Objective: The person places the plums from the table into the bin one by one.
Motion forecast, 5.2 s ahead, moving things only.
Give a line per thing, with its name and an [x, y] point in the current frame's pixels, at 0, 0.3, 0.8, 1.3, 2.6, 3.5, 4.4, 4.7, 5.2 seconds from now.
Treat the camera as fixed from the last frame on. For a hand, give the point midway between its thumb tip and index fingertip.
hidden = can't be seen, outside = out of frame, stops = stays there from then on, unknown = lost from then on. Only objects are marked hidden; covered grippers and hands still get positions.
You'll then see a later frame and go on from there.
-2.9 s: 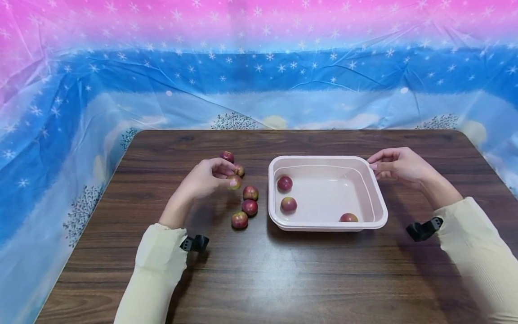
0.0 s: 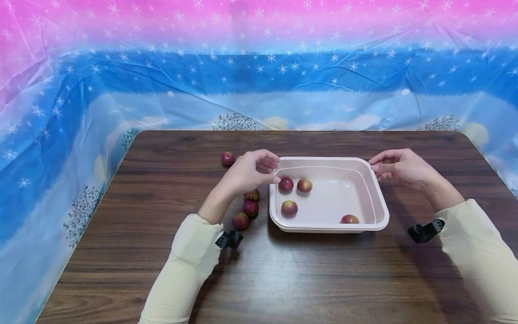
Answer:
left hand: [274, 170] [272, 169] [263, 167] [248, 165] [230, 167] [235, 168] stops

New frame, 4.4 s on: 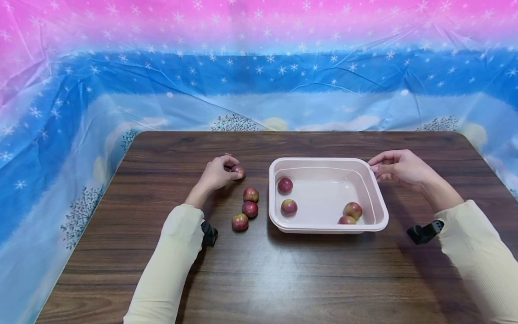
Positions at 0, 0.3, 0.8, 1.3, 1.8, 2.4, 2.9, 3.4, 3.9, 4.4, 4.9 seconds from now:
red plum with yellow patch: [238, 172] [237, 171] [237, 171] [234, 168] [234, 164] [240, 158] [246, 153] [261, 150] [281, 157] [283, 195] [283, 195]
left hand: [236, 169] [236, 169] [235, 167] [233, 165] [233, 162] [238, 156] [244, 151] [259, 148] [277, 155] [282, 161] [276, 161]

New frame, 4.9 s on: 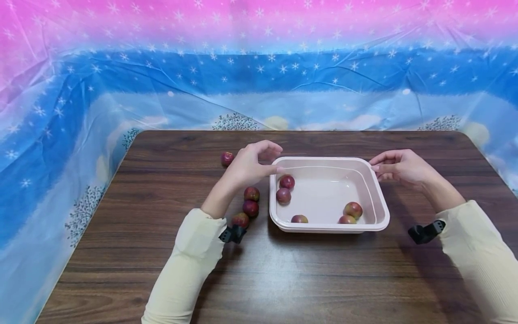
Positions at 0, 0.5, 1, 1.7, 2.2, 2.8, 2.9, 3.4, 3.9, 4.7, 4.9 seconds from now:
left hand: [276, 160] [261, 158] [241, 155] [226, 156] [223, 157] stops

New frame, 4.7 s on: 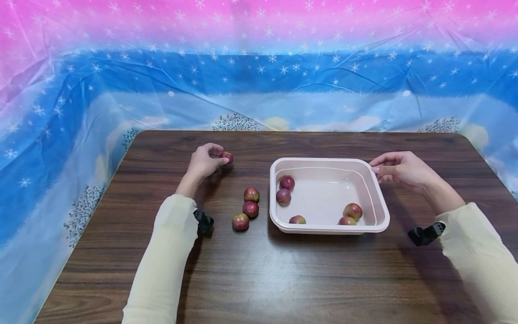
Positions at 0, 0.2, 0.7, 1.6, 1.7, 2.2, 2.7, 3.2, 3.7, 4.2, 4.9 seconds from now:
dark red plum: [227, 158] [226, 157] [229, 155] [244, 151] [248, 150] [263, 152] [280, 160] [288, 170] [346, 188] stops
left hand: [223, 155] [222, 154] [224, 152] [239, 146] [243, 146] [259, 148] [274, 156] [279, 161] [275, 160] [267, 159] [256, 168]

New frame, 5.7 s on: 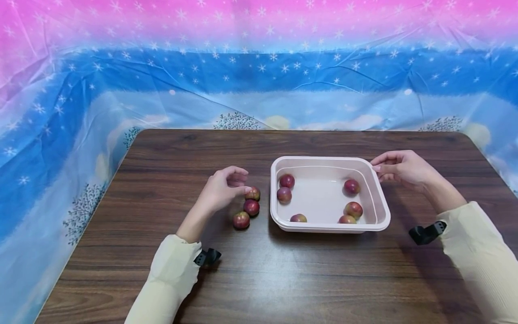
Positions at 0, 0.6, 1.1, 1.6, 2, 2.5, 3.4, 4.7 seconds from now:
red plum with yellow top: [241, 221] [241, 221] [241, 221] [241, 221] [241, 222] [238, 221] [230, 194] [257, 160]
left hand: [245, 180] [242, 194] [241, 203] [241, 208] [241, 210] [238, 208] [228, 183] [254, 150]

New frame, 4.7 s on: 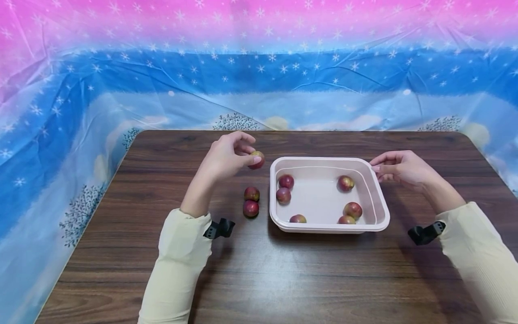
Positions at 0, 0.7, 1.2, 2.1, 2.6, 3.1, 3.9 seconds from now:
red plum with yellow top: [256, 160] [274, 159] [285, 165] [335, 185] stops
left hand: [253, 151] [271, 150] [280, 156] [272, 155] [262, 158] [253, 166] [246, 181]

